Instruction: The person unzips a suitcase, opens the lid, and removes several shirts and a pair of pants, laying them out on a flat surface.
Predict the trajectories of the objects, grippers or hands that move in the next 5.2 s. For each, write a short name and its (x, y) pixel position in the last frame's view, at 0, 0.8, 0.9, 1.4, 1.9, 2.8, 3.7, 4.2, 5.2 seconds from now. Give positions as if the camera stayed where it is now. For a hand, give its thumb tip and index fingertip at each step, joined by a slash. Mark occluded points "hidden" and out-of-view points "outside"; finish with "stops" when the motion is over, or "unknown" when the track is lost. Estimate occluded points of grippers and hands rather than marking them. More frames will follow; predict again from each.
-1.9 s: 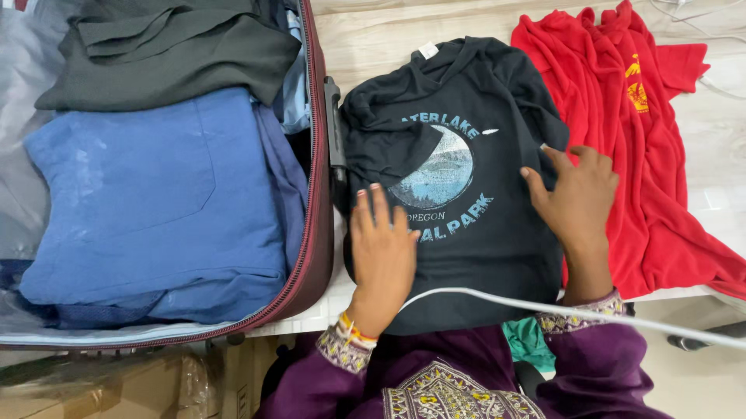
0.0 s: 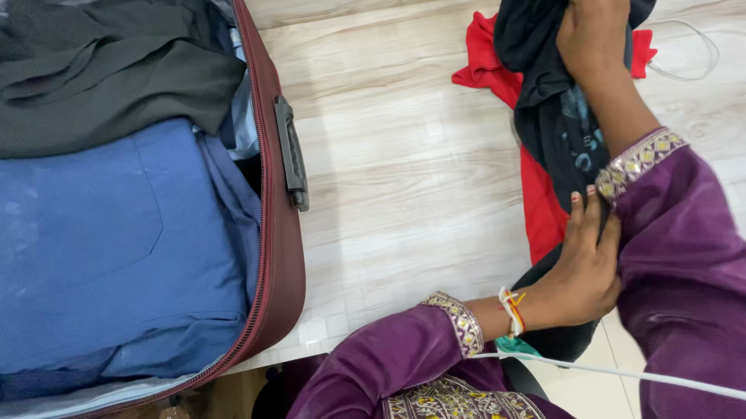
black Crater Lake print T-shirt: (571, 145) (578, 132) (572, 132) (587, 135) stops
black sleeveless top: (117, 76) (117, 76) (117, 76) (117, 76) (99, 52) (103, 54) (171, 102) (419, 163) (418, 195)
left hand: (616, 276)/(610, 217) (582, 280)/(586, 243) (572, 278)/(577, 243) (409, 308)/(414, 290) (85, 79)/(45, 41) (27, 53)/(126, 100) (109, 179)/(83, 136) (387, 194)/(375, 164) (380, 182)/(350, 154)
right hand: (570, 10)/outside (494, 113)/(489, 81) (492, 108)/(487, 78) (377, 67)/(378, 68) (92, 64)/(94, 36) (122, 62)/(106, 52) (280, 118)/(243, 94) (500, 184)/(476, 156) (424, 190)/(423, 154)

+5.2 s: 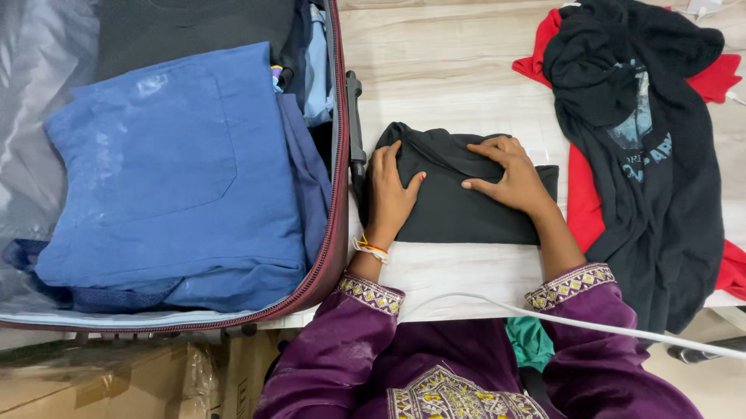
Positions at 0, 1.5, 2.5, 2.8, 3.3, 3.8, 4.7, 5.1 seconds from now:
black sleeveless top: (457, 192) (449, 222) (450, 210) (453, 203) (448, 200) (473, 184) (463, 182) (455, 188)
left hand: (422, 174)/(398, 142) (400, 217)/(403, 208) (426, 230)/(411, 195) (427, 233)/(416, 195) (419, 224)/(410, 212) (415, 222)/(397, 187) (424, 154)/(412, 134) (425, 292)/(431, 242)
right hand: (466, 186)/(471, 150) (459, 235)/(441, 209) (451, 191)/(437, 161) (478, 79)/(477, 73) (414, 162)/(428, 150) (563, 102)/(569, 107) (467, 197)/(460, 159) (530, 266)/(510, 261)

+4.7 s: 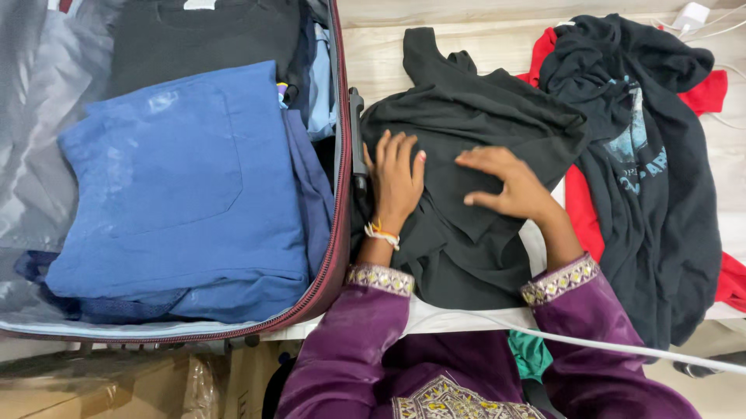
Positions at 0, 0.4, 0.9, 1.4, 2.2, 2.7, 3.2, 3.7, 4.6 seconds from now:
black sleeveless top: (466, 186) (458, 191) (464, 184) (466, 188) (473, 186) (494, 195) (470, 188) (487, 206) (626, 182)
left hand: (427, 158)/(416, 139) (428, 295)/(434, 245) (460, 163)/(448, 128) (464, 162)/(446, 124) (450, 232)/(436, 199) (471, 255)/(453, 214) (491, 284)/(465, 224) (497, 291)/(507, 247) (637, 260)/(639, 209)
right hand: (471, 201)/(464, 164) (533, 270)/(513, 265) (484, 91)/(479, 74) (514, 45)/(517, 35) (469, 249)/(461, 223) (529, 228)/(524, 210) (436, 144)/(472, 96) (460, 164)/(441, 135) (622, 125)/(618, 82)

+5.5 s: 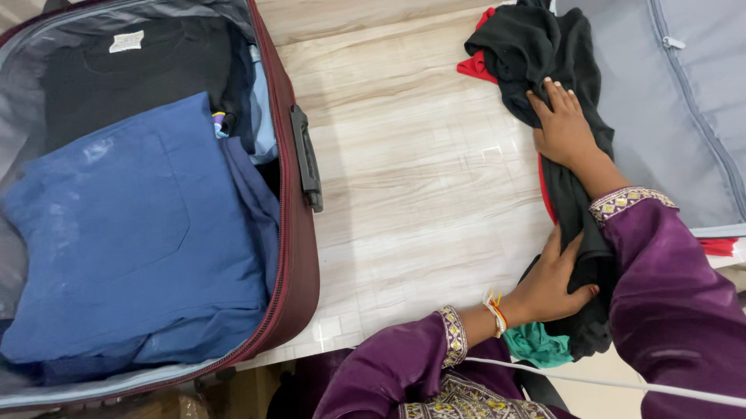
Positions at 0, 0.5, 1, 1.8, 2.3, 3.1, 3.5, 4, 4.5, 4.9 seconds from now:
black sleeveless top: (568, 180) (556, 183) (517, 137) (466, 118) stops
blue drawstring pants: (134, 233) (134, 233) (134, 233) (150, 217) (134, 223) (113, 119) (117, 121) (123, 117) (110, 74) (236, 55)
left hand: (597, 291)/(579, 227) (561, 327)/(562, 263) (156, 328)/(134, 291) (114, 177)/(47, 152) (91, 170)/(77, 175) (48, 156)/(70, 208) (83, 157)/(11, 179) (69, 159)/(0, 175) (25, 134)/(142, 152) (135, 103)/(74, 72)
right hand: (539, 129)/(529, 93) (543, 142)/(531, 104) (499, 132)/(502, 99) (118, 111)/(136, 85) (84, 121)/(75, 93) (151, 28)/(151, 2) (120, 35)/(142, 32) (145, 69)/(140, 68) (142, 30)/(132, 35) (288, 35)/(266, 16)

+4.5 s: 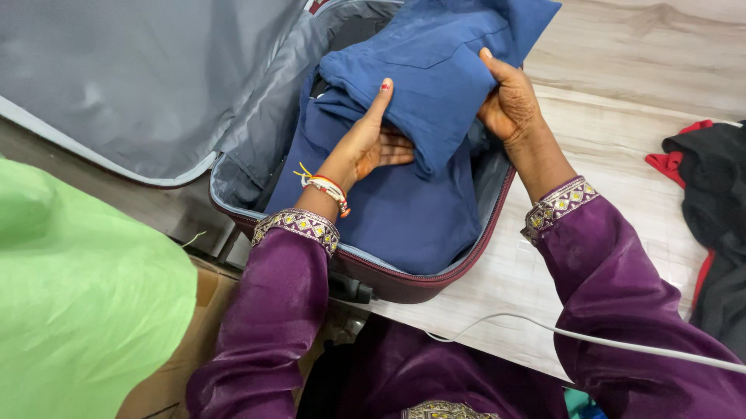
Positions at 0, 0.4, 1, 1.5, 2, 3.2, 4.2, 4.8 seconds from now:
blue drawstring pants: (431, 70) (551, 87) (613, 229) (606, 236) (593, 246) (597, 268) (608, 266) (605, 270)
left hand: (387, 86)/(408, 127) (484, 91)/(434, 61) (550, 218)/(522, 183) (555, 256)/(560, 224) (556, 238)/(542, 217) (593, 264)/(609, 256) (558, 196)/(544, 202) (565, 195)/(578, 198)
right hand: (486, 51)/(467, 51) (607, 85)/(585, 68) (638, 296)/(635, 318) (646, 281)/(658, 256) (649, 267)/(660, 259) (661, 221)/(709, 186) (663, 237)/(673, 221) (664, 283)/(670, 265)

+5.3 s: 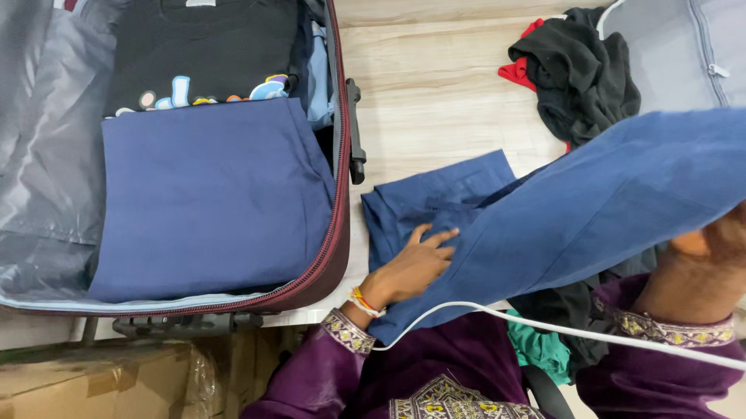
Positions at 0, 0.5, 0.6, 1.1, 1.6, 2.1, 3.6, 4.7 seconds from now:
blue drawstring pants: (525, 227) (475, 177) (443, 170) (435, 181) (437, 182) (429, 174) (449, 142) (450, 196)
left hand: (433, 276)/(449, 263) (370, 221)/(398, 211) (360, 217)/(392, 207) (361, 270)/(380, 256) (400, 303)/(401, 294) (368, 268)/(388, 273) (425, 145)/(420, 117) (437, 191)/(439, 178)
right hand: (639, 141)/(654, 116) outside (500, 43)/(523, 12) (504, 215)/(519, 177) (525, 261)/(528, 228) (498, 224)/(512, 177) (477, 147)/(486, 99) (552, 361)/(528, 349)

